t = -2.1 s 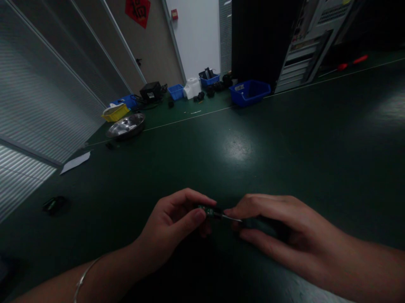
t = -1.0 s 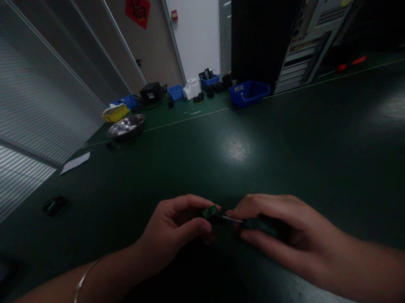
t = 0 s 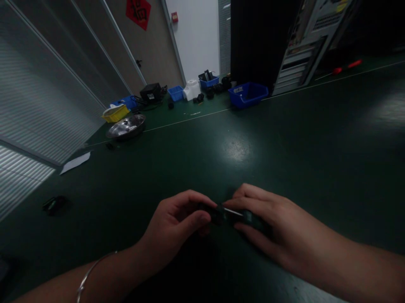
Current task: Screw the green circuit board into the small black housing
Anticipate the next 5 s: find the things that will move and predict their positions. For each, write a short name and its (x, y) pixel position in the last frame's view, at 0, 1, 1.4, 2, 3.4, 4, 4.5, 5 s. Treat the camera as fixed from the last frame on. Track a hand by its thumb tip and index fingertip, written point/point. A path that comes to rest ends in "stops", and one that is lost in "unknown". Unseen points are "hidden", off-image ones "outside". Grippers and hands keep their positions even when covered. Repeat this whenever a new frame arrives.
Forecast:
green-handled screwdriver: (249, 218) (263, 211) (261, 226) (261, 237) (262, 249) (260, 250) (261, 251) (258, 253)
small black housing: (213, 214) (215, 212) (222, 228) (227, 248) hidden hidden hidden (74, 172)
small green circuit board: (222, 214) (238, 218) (234, 237) (236, 256) hidden hidden hidden hidden
left hand: (211, 213)/(214, 208) (223, 220)/(224, 197) (244, 262)/(227, 217) (248, 278)/(242, 242) unknown
right hand: (243, 225)/(222, 216) (238, 223)/(240, 221) (234, 246)/(237, 240) (238, 268)/(244, 258) (244, 278)/(237, 264) (247, 285)/(238, 267) (243, 281)/(237, 265) (237, 278)/(236, 267)

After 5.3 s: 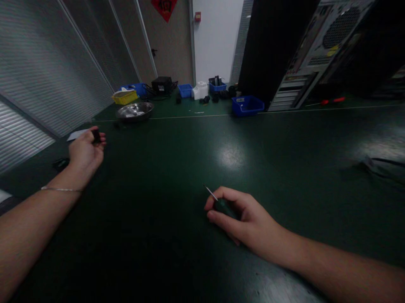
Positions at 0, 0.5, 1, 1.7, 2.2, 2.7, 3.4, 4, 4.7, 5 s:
green-handled screwdriver: (222, 205) (217, 186) (209, 195) (211, 196) stops
small black housing: (96, 136) (190, 184) (186, 182) (186, 189) (187, 191) (186, 192) (186, 192) (187, 190) (183, 188) (183, 190)
small green circuit board: hidden hidden (186, 183) (187, 190) (188, 192) (188, 192) (187, 193) (187, 191) (183, 188) (183, 191)
left hand: (100, 135)/(102, 129) (190, 186)/(197, 181) (188, 190)/(194, 180) (190, 197)/(199, 188) (189, 200)/(199, 189) (189, 201)/(200, 190) (189, 202)/(200, 190) (184, 189)/(200, 185) (188, 198)/(185, 184) (189, 203)/(181, 186)
right hand: (206, 217)/(206, 213) (215, 192)/(211, 179) (212, 204)/(196, 189) (213, 206)/(196, 192) (213, 206)/(196, 194) (212, 207)/(196, 194) (213, 209)/(198, 197) (210, 206)/(198, 196) (210, 207)/(197, 193) (213, 207)/(196, 194)

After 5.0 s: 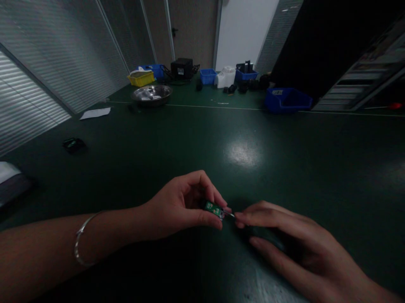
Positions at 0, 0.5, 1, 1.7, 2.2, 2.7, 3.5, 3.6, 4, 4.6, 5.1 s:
small black housing: (213, 208) (215, 210) (216, 210) (216, 210) (217, 211) (217, 211) (218, 211) (218, 211) (211, 195) (223, 203) (217, 206)
small green circuit board: (214, 210) (215, 211) (215, 211) (215, 210) (216, 212) (215, 211) (218, 213) (218, 213) (216, 197) (221, 203) (216, 208)
left hand: (223, 230)/(212, 202) (226, 234)/(211, 206) (227, 229)/(212, 205) (225, 227)/(211, 205) (227, 231)/(212, 206) (226, 228)/(212, 206) (229, 235)/(218, 208) (230, 235)/(221, 208) (220, 197)/(227, 185) (221, 205)/(236, 202) (226, 222)/(240, 208)

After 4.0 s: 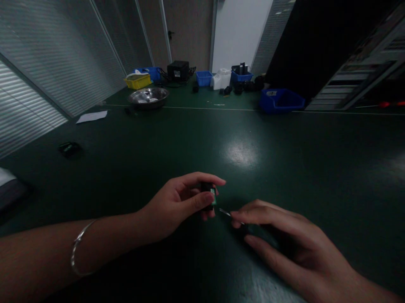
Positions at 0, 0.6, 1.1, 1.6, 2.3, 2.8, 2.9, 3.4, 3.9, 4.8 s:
green-handled screwdriver: (249, 229) (250, 226) (251, 228) (257, 223) (273, 224) (219, 200) (224, 200) (224, 209) (237, 225) (249, 208)
small black housing: (208, 195) (219, 203) (214, 206) (210, 192) (205, 174) (198, 174) (200, 174) (205, 177) (216, 193) (212, 183)
small green circuit board: (213, 197) (219, 203) (214, 208) (210, 204) (205, 198) (205, 198) (205, 198) (209, 198) (213, 197) (212, 187)
left hand: (216, 197)/(224, 185) (218, 204)/(232, 201) (223, 221)/(236, 207) (216, 217)/(236, 206) (204, 173)/(214, 168) (196, 166)/(208, 165) (196, 165)/(208, 166) (202, 172)/(215, 169) (213, 191)/(225, 186) (215, 197)/(220, 174)
right hand: (250, 239)/(232, 223) (250, 236)/(231, 220) (250, 236)/(233, 221) (252, 231)/(237, 217) (257, 228)/(256, 230) (210, 207)/(208, 201) (218, 202)/(210, 201) (219, 207)/(211, 205) (224, 211)/(223, 213) (234, 202)/(219, 189)

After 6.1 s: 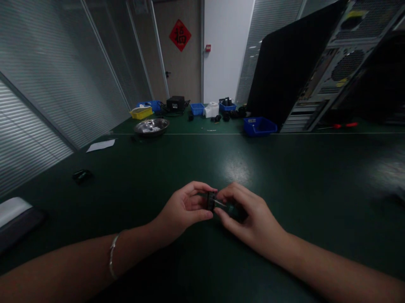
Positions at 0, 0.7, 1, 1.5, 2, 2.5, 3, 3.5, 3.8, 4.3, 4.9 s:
green-handled screwdriver: (230, 209) (229, 214) (230, 216) (230, 224) (230, 223) (231, 202) (225, 196) (223, 201) stops
small black housing: (209, 201) (211, 202) (209, 201) (128, 148) (131, 148) (201, 187) (207, 194) (200, 193) stops
small green circuit board: (211, 202) (214, 204) hidden hidden hidden (199, 186) (206, 194) (198, 191) stops
left hand: (215, 217)/(212, 191) (218, 219)/(215, 194) (213, 204)/(212, 192) (128, 150)/(130, 144) (130, 150)/(132, 144) (200, 184)/(207, 181) (205, 194)/(214, 189) (203, 197)/(208, 190) stops
right hand: (221, 210)/(218, 203) (221, 212)/(213, 203) (220, 215)/(209, 199) (222, 230)/(211, 227) (221, 227)/(211, 224) (221, 209)/(212, 199) (223, 201)/(217, 193) (221, 209)/(209, 195) stops

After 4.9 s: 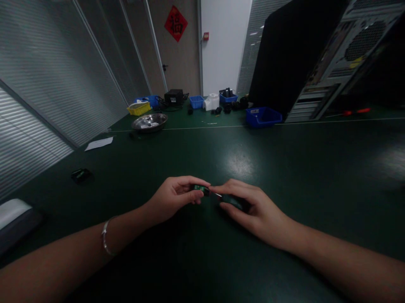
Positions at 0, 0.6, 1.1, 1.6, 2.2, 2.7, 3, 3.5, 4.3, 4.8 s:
left hand: (205, 196)/(210, 186) (205, 197)/(211, 188) (204, 198)/(211, 187) (205, 197)/(211, 186) (202, 192)/(208, 185) (201, 189)/(205, 184) (204, 194)/(210, 181) (199, 189)/(206, 179) (203, 191)/(206, 179) (204, 197)/(207, 182)

